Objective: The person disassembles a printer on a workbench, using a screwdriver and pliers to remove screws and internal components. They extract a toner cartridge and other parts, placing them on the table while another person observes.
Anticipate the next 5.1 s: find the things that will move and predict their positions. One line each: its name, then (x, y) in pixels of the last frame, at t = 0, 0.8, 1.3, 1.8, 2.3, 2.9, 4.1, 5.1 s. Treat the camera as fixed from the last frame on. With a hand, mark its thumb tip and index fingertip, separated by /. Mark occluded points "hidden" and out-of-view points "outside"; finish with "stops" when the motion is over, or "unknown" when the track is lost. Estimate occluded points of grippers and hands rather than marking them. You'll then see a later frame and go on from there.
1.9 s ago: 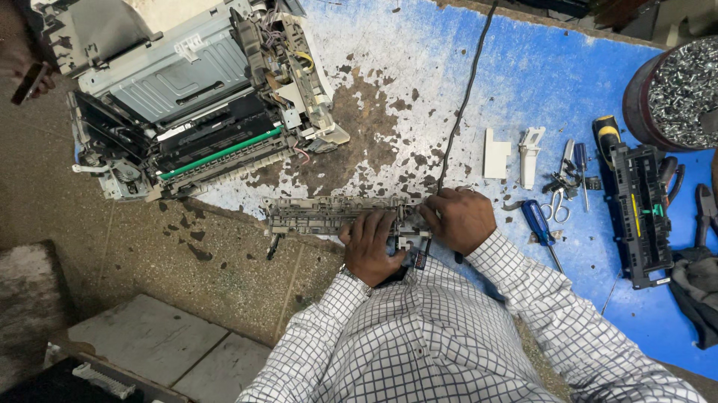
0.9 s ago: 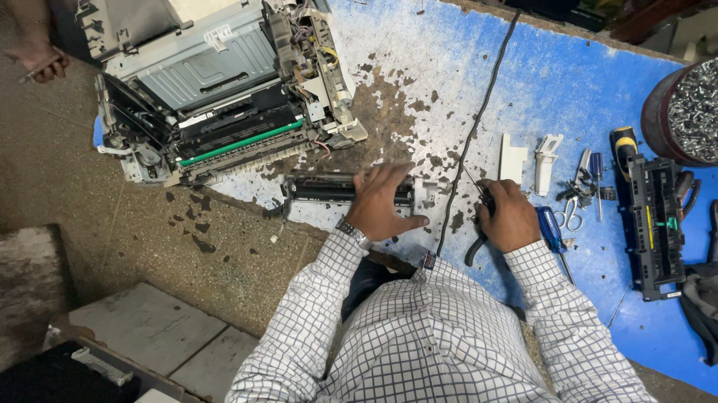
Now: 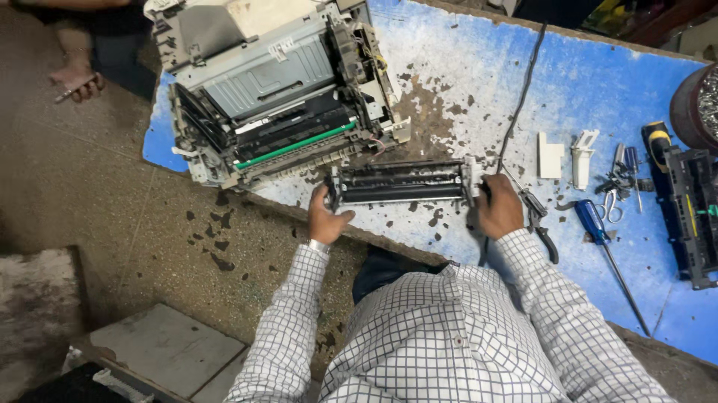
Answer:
printer fuser assembly with black roller: (404, 184) (357, 221) (345, 226) (352, 228) (358, 231) (340, 251) (334, 252) (390, 216)
left hand: (354, 213)/(334, 183) (276, 259)/(257, 213) (264, 261)/(242, 213) (265, 260)/(242, 212) (272, 257)/(244, 212) (269, 268)/(221, 227) (255, 258)/(225, 224) (329, 236)/(311, 210)
right hand: (481, 193)/(484, 180) (497, 233)/(496, 217) (503, 250)/(529, 219) (505, 247)/(519, 220) (493, 238)/(497, 213) (478, 255)/(484, 234) (461, 276)/(464, 250) (486, 225)/(494, 206)

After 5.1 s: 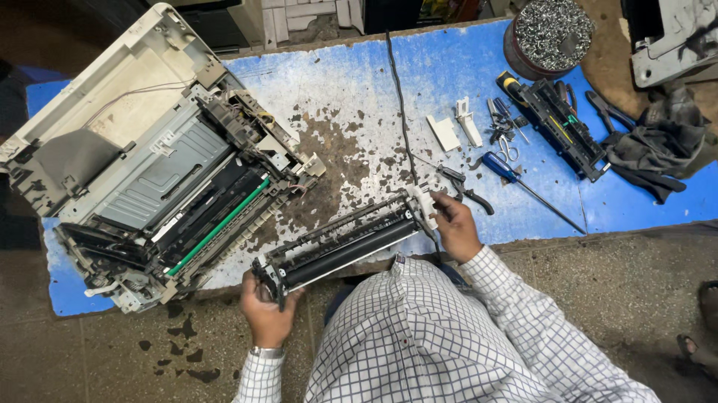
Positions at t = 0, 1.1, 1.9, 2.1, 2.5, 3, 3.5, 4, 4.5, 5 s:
printer fuser assembly with black roller: (346, 243) (343, 232) (306, 285) (321, 273) (365, 240) (379, 229) (398, 200) (370, 192) (363, 149) (383, 145)
small black-handled screwdriver: (441, 169) (441, 169) (441, 161) (424, 204) (431, 230) (439, 224) (444, 200) (464, 230) (459, 223) (480, 184)
left hand: (297, 289)/(269, 273) (353, 234)/(355, 234) (358, 300)/(340, 291) (376, 297)/(358, 283) (423, 276)/(390, 256) (424, 267)/(403, 241) (432, 248)/(420, 220) (404, 219)/(391, 201) (409, 191)/(392, 173) (443, 181)/(408, 161)
right hand: (430, 214)/(428, 195) (405, 215)/(408, 203) (442, 166)/(433, 157) (423, 206)/(414, 209) (428, 232)/(424, 224) (437, 230)/(440, 226) (443, 202)/(440, 205) (473, 225)/(470, 222) (488, 215)/(469, 229) (487, 158)/(487, 173)

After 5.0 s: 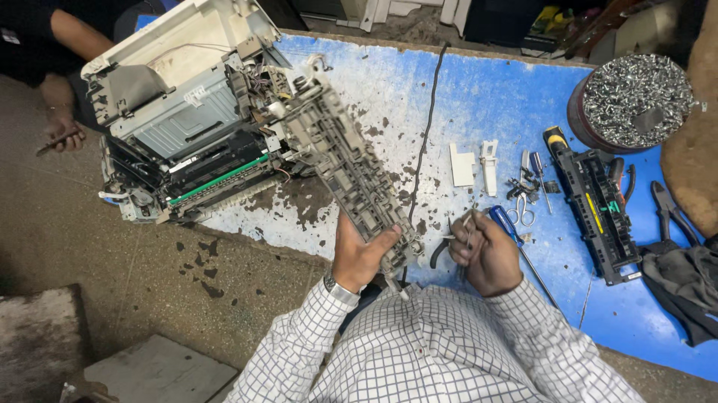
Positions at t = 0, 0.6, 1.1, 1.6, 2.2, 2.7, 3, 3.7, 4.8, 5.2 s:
printer fuser assembly with black roller: (350, 174) (339, 181) (349, 191) (353, 191) (356, 191) (354, 185) (344, 187) (364, 203) (427, 234) (289, 292)
small black-handled screwdriver: (462, 237) (462, 250) (477, 275) (479, 274) (447, 272) (444, 263) (458, 286) (490, 248) stops
left hand: (395, 228)/(375, 195) (373, 231)/(366, 207) (375, 233)/(374, 208) (374, 233)/(377, 209) (375, 238)/(381, 214) (373, 239)/(380, 214) (368, 229)/(372, 208) (405, 223)/(391, 209) (470, 258)/(453, 240) (360, 304)/(366, 307)
right hand: (479, 214)/(471, 230) (459, 238)/(452, 244) (452, 291)/(467, 293) (459, 301)/(480, 298) (429, 286)/(430, 282) (428, 265)/(425, 268) (437, 286)/(435, 287) (466, 266)/(484, 225) (494, 265)/(505, 248) (474, 249)/(484, 233)

